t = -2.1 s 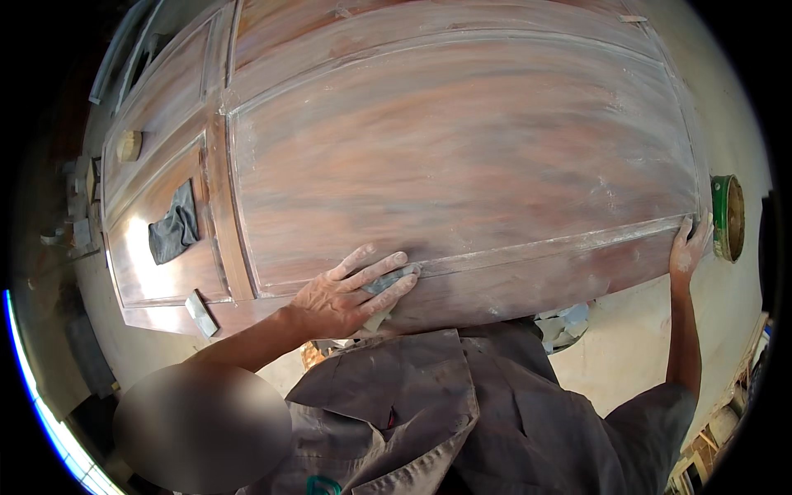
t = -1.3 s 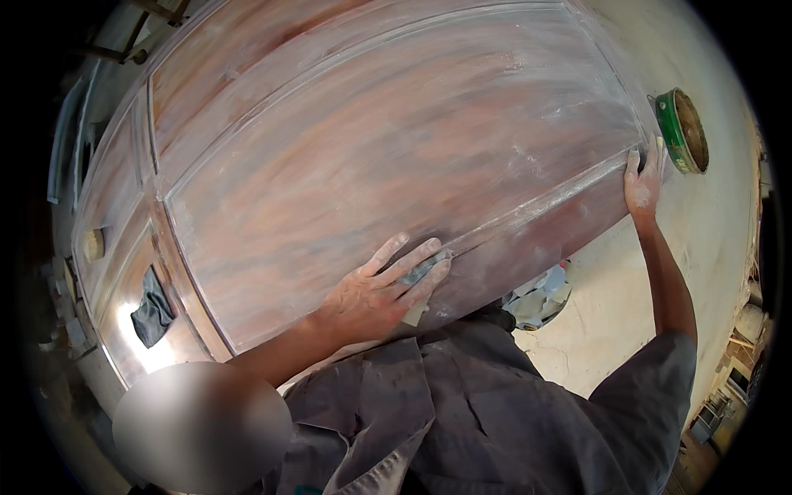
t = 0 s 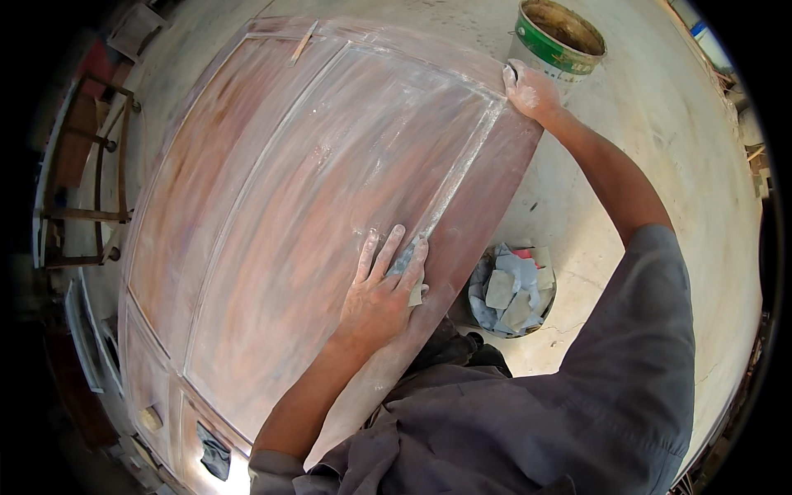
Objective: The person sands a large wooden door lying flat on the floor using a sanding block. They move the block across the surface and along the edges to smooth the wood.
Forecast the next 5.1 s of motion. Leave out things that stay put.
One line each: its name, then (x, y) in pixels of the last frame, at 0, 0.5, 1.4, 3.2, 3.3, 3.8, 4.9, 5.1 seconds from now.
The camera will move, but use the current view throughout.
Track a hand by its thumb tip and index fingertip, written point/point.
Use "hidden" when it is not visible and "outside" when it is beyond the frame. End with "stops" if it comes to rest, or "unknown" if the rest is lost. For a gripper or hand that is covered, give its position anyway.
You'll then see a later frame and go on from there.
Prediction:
folded grey-white sandpaper: (408, 265) (381, 319) (464, 170) (375, 308) (407, 240) (219, 244) (194, 376) (195, 376)
left hand: (409, 305)/(416, 255) (396, 342)/(390, 298) (472, 188)/(478, 151) (396, 325)/(396, 280) (407, 271)/(412, 221) (226, 249)/(224, 229) (202, 371)/(191, 356) (202, 379)/(191, 366)
right hand: (507, 69)/(513, 64) (514, 70)/(515, 65) (512, 71)/(516, 62) (520, 69)/(520, 59) (515, 68)/(515, 57) (523, 69)/(523, 67) (538, 62)/(543, 68) (540, 60)/(545, 66)

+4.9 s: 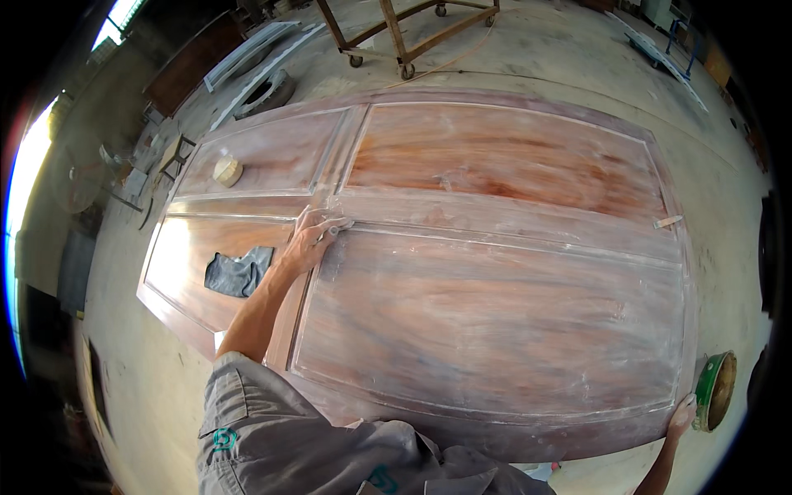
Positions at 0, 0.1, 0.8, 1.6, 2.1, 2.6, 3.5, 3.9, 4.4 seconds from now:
folded grey-white sandpaper: (332, 229) (330, 228) (390, 245) (414, 244) (467, 247) (586, 248) (656, 261) (671, 311) (662, 396)
left hand: (343, 237)/(355, 219) (331, 238)/(340, 220) (381, 246)/(382, 222) (424, 248)/(429, 230) (470, 267)/(484, 235) (578, 265)/(589, 249) (658, 269)/(662, 260) (668, 320)/(675, 316) (659, 395)/(669, 394)

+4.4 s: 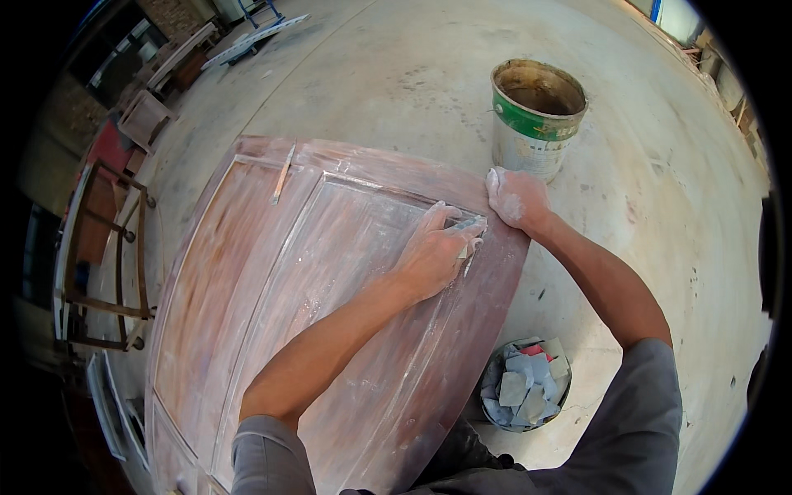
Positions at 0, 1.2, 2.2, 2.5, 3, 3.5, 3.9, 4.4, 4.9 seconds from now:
folded grey-white sandpaper: (467, 233) (386, 262) (359, 391) (360, 357) (457, 242) (424, 324) (445, 263) (430, 310) (453, 226)
left hand: (460, 240)/(471, 217) (397, 262)/(392, 244) (344, 394)/(335, 392) (295, 366)/(283, 352) (206, 362)/(185, 365) (197, 367)/(183, 367) (198, 367)/(185, 366) (210, 367)/(186, 361) (211, 369)/(189, 360)
right hand: (490, 177)/(499, 187) (491, 171)/(497, 175) (373, 385)/(356, 381) (377, 362)/(358, 342) (455, 279)/(441, 240) (431, 324)/(426, 290) (443, 291)/(440, 259) (432, 323)/(429, 287) (435, 265)/(437, 232)

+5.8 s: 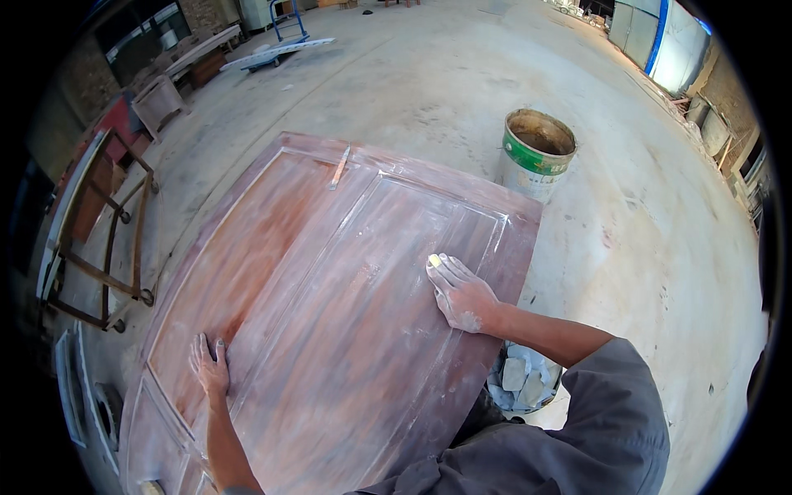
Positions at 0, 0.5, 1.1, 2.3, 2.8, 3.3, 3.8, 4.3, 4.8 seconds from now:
folded grey-white sandpaper: (438, 275) (465, 210) (419, 271) (409, 249) (430, 194) (398, 229) (392, 227) (408, 190) (384, 222)
right hand: (445, 276)/(441, 250) (454, 236)/(452, 214) (427, 271)/(423, 247) (413, 260)/(408, 235) (421, 211)/(422, 192) (400, 241)/(399, 220) (395, 242)/(391, 222) (401, 214)/(400, 196) (385, 224)/(384, 212)

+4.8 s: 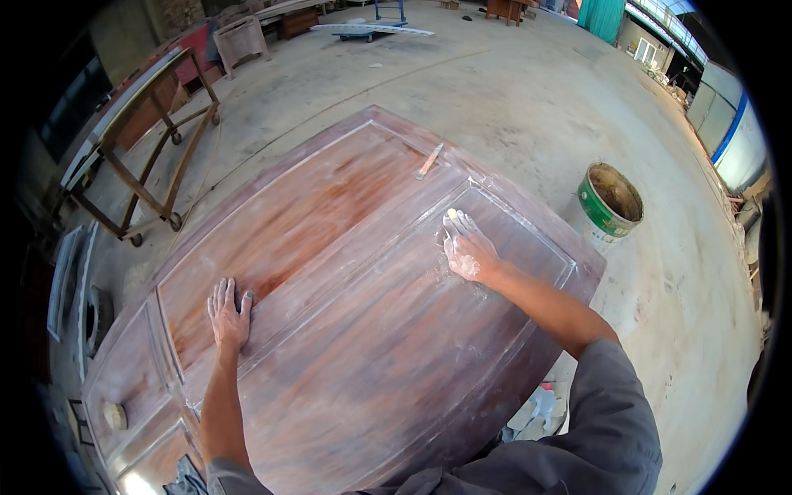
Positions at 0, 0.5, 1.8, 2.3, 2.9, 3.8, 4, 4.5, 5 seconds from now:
folded grey-white sandpaper: (450, 230) (472, 201) (439, 237) (388, 303) (434, 274) (462, 286) (455, 298) (510, 278) (475, 348)
right hand: (451, 233)/(452, 221) (454, 225)/(457, 204) (423, 258)/(427, 232) (396, 310)/(397, 282) (426, 298)/(426, 270) (431, 330)/(433, 300) (459, 313)/(460, 286) (488, 304)/(492, 279) (471, 371)/(472, 342)

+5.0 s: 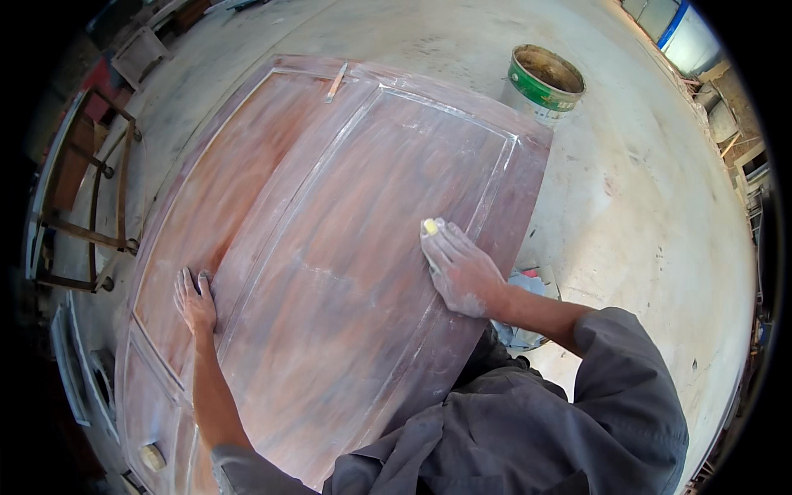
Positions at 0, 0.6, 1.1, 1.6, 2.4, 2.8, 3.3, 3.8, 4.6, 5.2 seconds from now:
folded grey-white sandpaper: (433, 246) (457, 223) (518, 176) (501, 212) (520, 170) (544, 142) (514, 230) (474, 340) (483, 330) (469, 306)
right hand: (438, 273)/(428, 241) (463, 241)/(456, 211) (505, 207)/(502, 174) (507, 215)/(501, 186) (525, 174)/(523, 153) (539, 153)/(539, 136) (528, 238)/(518, 206) (492, 342)/(473, 316) (495, 328)/(474, 304) (478, 327)/(457, 299)

